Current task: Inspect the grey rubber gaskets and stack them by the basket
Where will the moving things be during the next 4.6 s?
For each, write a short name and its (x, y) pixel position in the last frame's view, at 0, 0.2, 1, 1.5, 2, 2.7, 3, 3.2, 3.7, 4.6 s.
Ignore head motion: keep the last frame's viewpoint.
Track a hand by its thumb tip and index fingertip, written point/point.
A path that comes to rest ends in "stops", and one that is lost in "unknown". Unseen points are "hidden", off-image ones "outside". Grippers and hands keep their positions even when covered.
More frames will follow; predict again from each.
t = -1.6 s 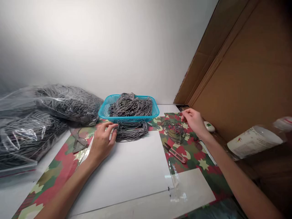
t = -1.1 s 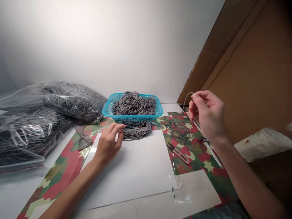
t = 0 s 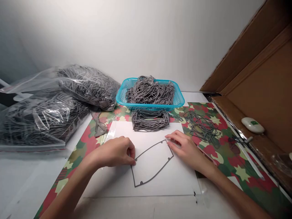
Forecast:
grey rubber gasket: (152, 163) (152, 164) (155, 147) (155, 148) (161, 130) (158, 151) (158, 152) (156, 150) stops
left hand: (133, 164)/(130, 166) (129, 162)/(127, 167) (136, 136)/(136, 139) (137, 137)/(135, 141) (142, 136)/(140, 141) (144, 150)/(140, 151) (140, 150)/(138, 156) (137, 141)/(134, 146) (137, 144)/(135, 146) (135, 136)/(132, 141)
right hand: (169, 141)/(164, 140) (168, 142)/(165, 144) (173, 138)/(171, 140) (174, 137)/(172, 141) (182, 135)/(182, 139) (171, 146)/(173, 150) (174, 147)/(175, 151) (175, 143)/(175, 147) (175, 143)/(174, 146) (173, 145)/(173, 146)

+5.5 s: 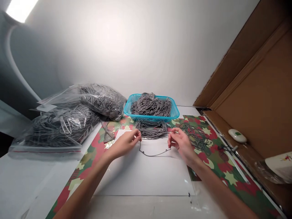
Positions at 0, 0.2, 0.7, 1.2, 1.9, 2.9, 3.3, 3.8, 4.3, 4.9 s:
grey rubber gasket: (155, 148) (153, 133) (152, 125) hidden hidden hidden hidden hidden hidden hidden
left hand: (141, 136)/(140, 141) (141, 125)/(140, 129) (141, 120)/(138, 119) (143, 128)/(146, 127) (139, 133)/(149, 132) (143, 130)/(144, 131) (143, 130)/(146, 129) (143, 129)/(144, 132) (142, 128)/(146, 128) (139, 129)/(144, 127)
right hand: (170, 131)/(172, 132) (167, 125)/(169, 126) (160, 119)/(161, 117) (161, 129)/(155, 127) (157, 135)/(156, 134) (158, 136)/(157, 133) (158, 136)/(156, 132) (157, 134)/(157, 130) (161, 134)/(159, 127) (186, 144)/(191, 148)

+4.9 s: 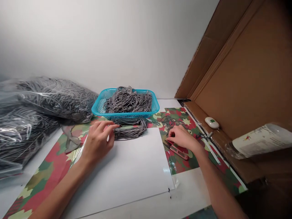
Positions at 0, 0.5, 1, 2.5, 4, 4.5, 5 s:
grey rubber gasket: hidden hidden (144, 147) (152, 144) (136, 156) (134, 157) (133, 147)
grey rubber gasket: hidden hidden (130, 155) (104, 143) (101, 143) stops
left hand: (112, 131)/(119, 127) (116, 133)/(121, 129) (132, 145)/(136, 156) (88, 134)/(89, 136) (115, 157)/(112, 160) (114, 157)/(113, 162) (110, 145)/(106, 150)
right hand: (167, 138)/(172, 142) (162, 123)/(162, 127) (147, 131)/(148, 137) (156, 128)/(159, 132) (155, 140)/(155, 143) (150, 142)/(148, 143) (153, 134)/(152, 135)

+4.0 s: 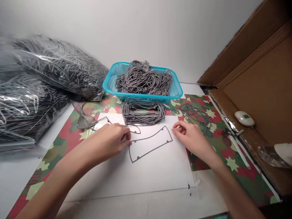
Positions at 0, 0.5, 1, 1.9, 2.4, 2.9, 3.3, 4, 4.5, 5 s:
grey rubber gasket: (151, 144) (149, 144) (150, 135) (147, 157) (147, 157) (147, 157) (147, 158) (152, 157) (153, 157) (157, 157)
left hand: (128, 141)/(126, 144) (128, 141)/(126, 146) (125, 129)/(120, 135) (121, 146)/(118, 149) (125, 151)/(124, 156) (127, 149)/(123, 157) (128, 150)/(121, 157) (148, 143)/(149, 138) (159, 151)/(159, 153) (162, 150)/(163, 154)
right hand: (174, 129)/(173, 132) (167, 131)/(163, 130) (175, 123)/(173, 125) (168, 144)/(170, 149) (168, 153)/(171, 156) (167, 152)/(170, 156) (169, 152)/(169, 157) (167, 152)/(167, 152) (164, 147)/(166, 155) (166, 157)/(170, 155)

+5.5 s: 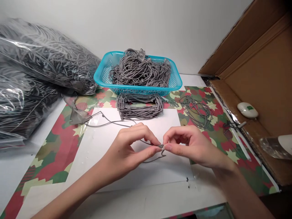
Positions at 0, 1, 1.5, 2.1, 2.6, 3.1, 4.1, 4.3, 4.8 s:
grey rubber gasket: (153, 151) (153, 152) (152, 150) (156, 147) (157, 149) (158, 149) (156, 147) (153, 147) (141, 149)
left hand: (157, 147)/(158, 150) (159, 145)/(165, 144) (156, 139)/(158, 145) (158, 144)/(157, 154) (159, 144)/(157, 154) (160, 145)/(159, 157) (159, 147)/(158, 152) (159, 149)/(155, 155) (149, 136)/(146, 143)
right hand: (160, 153)/(165, 151) (162, 149)/(164, 150) (159, 148)/(162, 146) (158, 149)/(162, 148) (159, 150)/(163, 152) (158, 153)/(161, 153) (161, 147)/(163, 151) (158, 149)/(165, 153) (165, 128)/(161, 132)

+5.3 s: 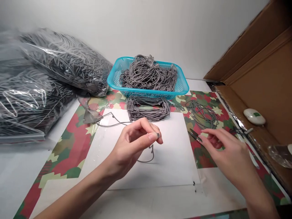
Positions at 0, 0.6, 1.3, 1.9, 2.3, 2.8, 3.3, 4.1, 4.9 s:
grey rubber gasket: (150, 150) (150, 151) (154, 156) (162, 143) (165, 144) (164, 145) (162, 151) (159, 152) (159, 149)
pink-handled thread snips: (201, 141) (203, 144) (203, 127) (187, 134) (185, 134) (184, 134) (184, 135) (191, 152) (184, 152)
left hand: (158, 135)/(152, 143) (160, 132)/(159, 132) (171, 145)/(162, 147) (168, 140)/(171, 142) (173, 148)/(175, 142) (173, 147)/(173, 146) (171, 144)/(171, 150) (174, 146)/(166, 152) (172, 147)/(167, 147)
right hand: (203, 137)/(202, 134) (203, 147)/(202, 145) (191, 127)/(191, 129) (169, 140)/(169, 143) (169, 144)/(172, 149) (170, 145)/(175, 151) (174, 140)/(176, 150) (179, 157)/(179, 155) (175, 154)/(176, 156)

